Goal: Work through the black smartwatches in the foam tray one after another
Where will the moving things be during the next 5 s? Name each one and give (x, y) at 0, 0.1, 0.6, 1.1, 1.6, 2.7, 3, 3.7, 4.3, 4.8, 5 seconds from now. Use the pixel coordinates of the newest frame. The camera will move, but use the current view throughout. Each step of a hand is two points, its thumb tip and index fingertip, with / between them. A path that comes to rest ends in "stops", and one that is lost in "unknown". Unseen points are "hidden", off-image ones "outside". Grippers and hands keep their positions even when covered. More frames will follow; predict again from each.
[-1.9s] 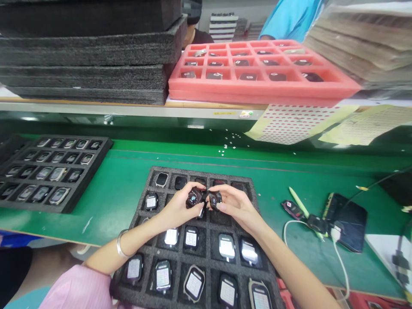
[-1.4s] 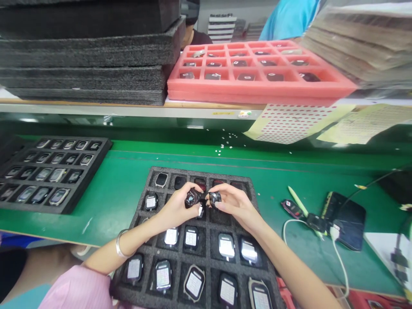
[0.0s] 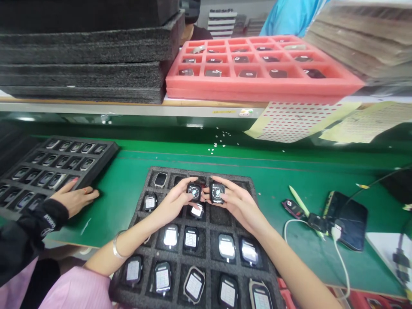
black smartwatch: (194, 192) (194, 192) (196, 194) (197, 199) (202, 205) (207, 195) (209, 198) (208, 202) (209, 204) (208, 198) (208, 197)
black smartwatch: (218, 192) (218, 193) (218, 195) (228, 207) (249, 221) stops
black smartwatch: (238, 184) (238, 184) (238, 184) (238, 184) (238, 184) (232, 174) (235, 186) (235, 195) (239, 200) (239, 194) (239, 194)
left hand: (194, 194)/(199, 178) (194, 195)/(200, 179) (196, 196)/(202, 181) (203, 198)/(205, 186) (211, 205)/(210, 194) (222, 201)/(218, 186) (221, 204)/(219, 189) (214, 206)/(219, 193) (226, 210)/(217, 195) (215, 203)/(219, 190) (214, 203)/(220, 189)
right hand: (220, 193)/(213, 176) (220, 193)/(213, 176) (219, 193)/(213, 177) (227, 217)/(222, 190) (253, 216)/(247, 198) (240, 173)/(231, 163) (241, 186)/(233, 173) (243, 197)/(231, 181) (251, 208)/(232, 188) (246, 199)/(235, 182) (244, 198)/(234, 183)

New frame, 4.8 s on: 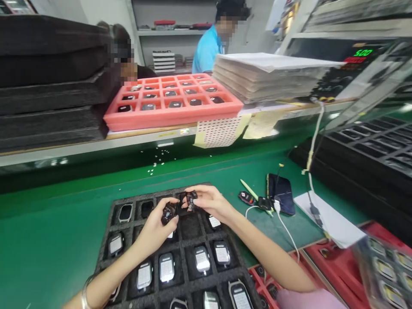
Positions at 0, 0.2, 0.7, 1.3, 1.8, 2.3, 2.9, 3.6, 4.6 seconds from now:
black smartwatch: (169, 213) (169, 212) (167, 209) (171, 205) (170, 205) (168, 211) stops
left hand: (177, 216)/(178, 201) (176, 216)/(178, 201) (176, 213)/(175, 196) (170, 205)/(174, 190) (178, 211)/(175, 193) (175, 216)/(176, 201) stops
right hand: (196, 203)/(186, 191) (194, 203)/(185, 191) (191, 200)/(183, 189) (193, 193)/(187, 180) (192, 193)/(185, 179) (191, 207)/(183, 193) (192, 208)/(184, 195) (191, 209)/(183, 195) (191, 212)/(183, 196)

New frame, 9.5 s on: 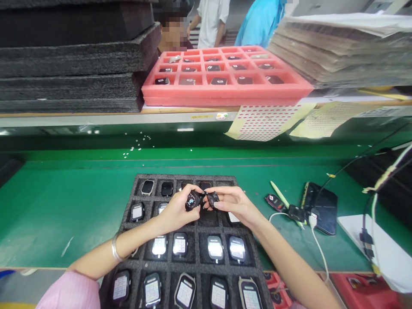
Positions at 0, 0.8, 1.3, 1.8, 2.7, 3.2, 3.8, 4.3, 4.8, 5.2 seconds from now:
black smartwatch: (192, 201) (192, 197) (191, 200) (191, 197) (194, 192) (196, 194) (201, 202) (202, 206) (191, 197) (188, 191)
black smartwatch: (212, 200) (214, 198) (213, 198) (215, 199) (217, 191) (218, 191) (228, 190) hidden hidden hidden
black smartwatch: (205, 187) (205, 187) (205, 187) (205, 187) (205, 187) (205, 187) (205, 187) (208, 183) (210, 178) (209, 177)
left hand: (198, 207)/(203, 192) (198, 204)/(202, 188) (196, 205)/(200, 192) (197, 203)/(200, 189) (195, 193)/(199, 180) (198, 198)/(202, 183) (209, 202)/(208, 193) (215, 219)/(211, 195) (203, 200)/(197, 185) (198, 195)/(195, 182)
right hand: (215, 205)/(206, 190) (216, 204)/(207, 189) (216, 202)/(207, 188) (216, 203)/(207, 188) (221, 189)/(212, 173) (217, 196)/(212, 173) (225, 198)/(222, 179) (209, 191)/(203, 188) (203, 177)/(204, 177) (213, 175)/(210, 160)

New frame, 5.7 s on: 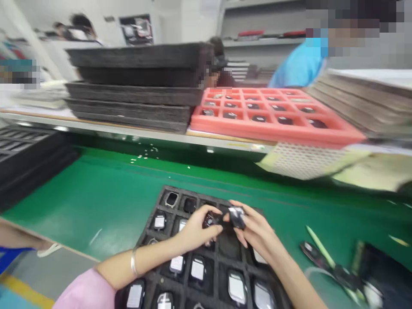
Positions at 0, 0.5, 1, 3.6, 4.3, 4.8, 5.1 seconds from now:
left hand: (222, 230)/(220, 215) (219, 237)/(225, 224) (220, 236)/(225, 221) (223, 228)/(220, 202) (214, 219)/(219, 208) (216, 224)/(221, 210) (220, 226)/(223, 213)
right hand: (242, 216)/(230, 202) (240, 227)/(227, 208) (239, 228)/(228, 211) (238, 214)/(227, 197) (239, 221)/(231, 202) (235, 225)/(230, 203) (235, 226)/(233, 204)

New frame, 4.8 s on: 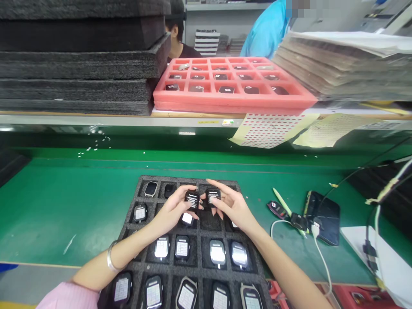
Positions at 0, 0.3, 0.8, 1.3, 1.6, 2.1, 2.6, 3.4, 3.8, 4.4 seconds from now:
black smartwatch: (192, 199) (195, 200) (201, 209) (208, 227) (200, 226) (180, 199) (188, 215) (184, 210) (182, 204) (180, 202)
black smartwatch: (213, 197) (217, 190) (212, 193) (208, 194) (206, 195) (201, 197) hidden hidden hidden hidden
black smartwatch: (189, 189) (189, 189) (189, 189) (189, 189) (185, 192) (208, 176) (196, 199) (203, 192) (205, 194) (200, 194)
left hand: (193, 202)/(197, 188) (197, 203)/(200, 189) (205, 202)/(206, 198) (220, 242)/(218, 219) (214, 235)/(210, 216) (187, 194)/(188, 184) (195, 210)/(201, 204) (195, 213)/(197, 197) (192, 212)/(190, 189) (190, 206)/(188, 190)
right hand: (211, 198)/(207, 179) (213, 199)/(210, 180) (211, 195)/(209, 179) (198, 193)/(191, 187) (182, 193)/(184, 188) (209, 169)/(204, 169) (199, 197)/(196, 196) (203, 192)/(201, 187) (201, 189)/(198, 190) (206, 193)/(198, 179)

